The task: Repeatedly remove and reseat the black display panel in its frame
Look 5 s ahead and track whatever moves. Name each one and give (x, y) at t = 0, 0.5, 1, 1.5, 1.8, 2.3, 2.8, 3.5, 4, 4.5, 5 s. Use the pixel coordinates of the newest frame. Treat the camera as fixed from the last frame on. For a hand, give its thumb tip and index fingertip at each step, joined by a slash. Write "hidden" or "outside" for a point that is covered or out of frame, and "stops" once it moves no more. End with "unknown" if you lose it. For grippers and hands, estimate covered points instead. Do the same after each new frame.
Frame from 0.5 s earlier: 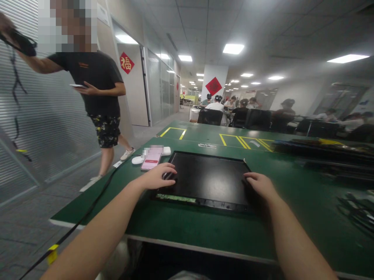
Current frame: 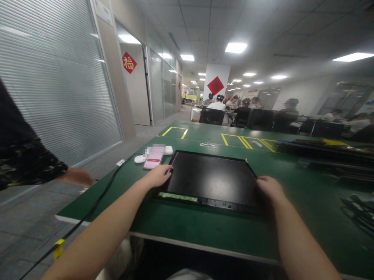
black display panel: (212, 177) (212, 176) (210, 173) (210, 172) (209, 172) (210, 170) (211, 169) (213, 161) (244, 162) (272, 163) (276, 170)
left hand: (171, 173)/(175, 169) (167, 170)/(174, 164) (169, 165)/(170, 158) (172, 163)/(170, 156) (173, 165)/(175, 160) (176, 164)/(177, 156) (175, 164)/(178, 153) (167, 157)/(171, 148) (174, 157)/(178, 157) (180, 180)/(182, 173) (180, 180)/(182, 174)
right hand: (257, 182)/(257, 179) (255, 181)/(256, 179) (255, 180)/(255, 179) (255, 181)/(256, 179) (255, 180)/(256, 179) (255, 181)/(256, 179) (255, 180)/(256, 177) (261, 165)/(256, 164) unknown

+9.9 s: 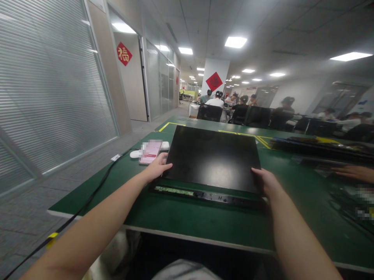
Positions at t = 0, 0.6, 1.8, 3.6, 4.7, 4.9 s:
black display panel: (214, 158) (214, 158) (210, 162) (211, 164) stops

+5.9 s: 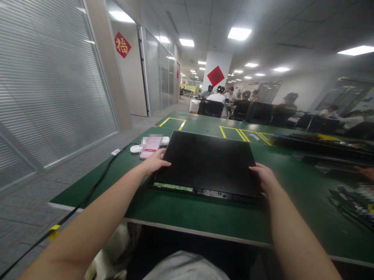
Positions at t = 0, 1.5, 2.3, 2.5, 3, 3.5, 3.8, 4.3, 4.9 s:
right hand: (248, 169)/(248, 164) (248, 168)/(248, 164) (254, 165)/(257, 157) (253, 164)/(255, 157) (252, 162)/(253, 158) (252, 161)/(250, 158) (254, 161)/(252, 159) (251, 162)/(250, 161) (251, 163)/(249, 164)

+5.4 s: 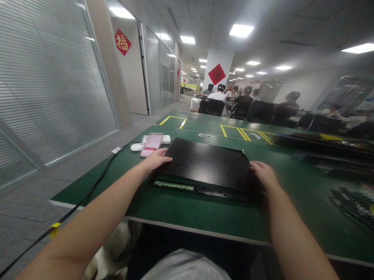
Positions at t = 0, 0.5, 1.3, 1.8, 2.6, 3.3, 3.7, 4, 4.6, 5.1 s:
left hand: (175, 160)/(174, 152) (175, 160)/(174, 152) (173, 159)/(171, 153) (172, 164)/(169, 160) (170, 165)/(170, 160) (171, 180)/(179, 165) (167, 182)/(179, 167) (168, 182)/(181, 168) (167, 181)/(179, 173) (168, 181)/(178, 171)

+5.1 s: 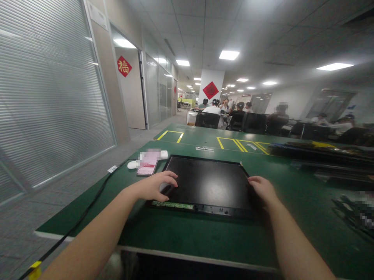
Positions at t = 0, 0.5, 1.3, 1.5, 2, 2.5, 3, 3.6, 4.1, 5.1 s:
black display panel: (205, 181) (205, 181) (205, 181) (205, 181) (205, 181) (206, 180) (205, 177) (205, 177) (206, 175) (208, 168)
left hand: (166, 200)/(177, 189) (169, 180)/(172, 178) (158, 179)/(170, 176) (158, 180)/(169, 177) (159, 179)/(170, 174) (158, 178)/(169, 171) (165, 171)/(166, 164) (169, 170)/(171, 163) (170, 171)/(170, 161) (171, 167)/(172, 153)

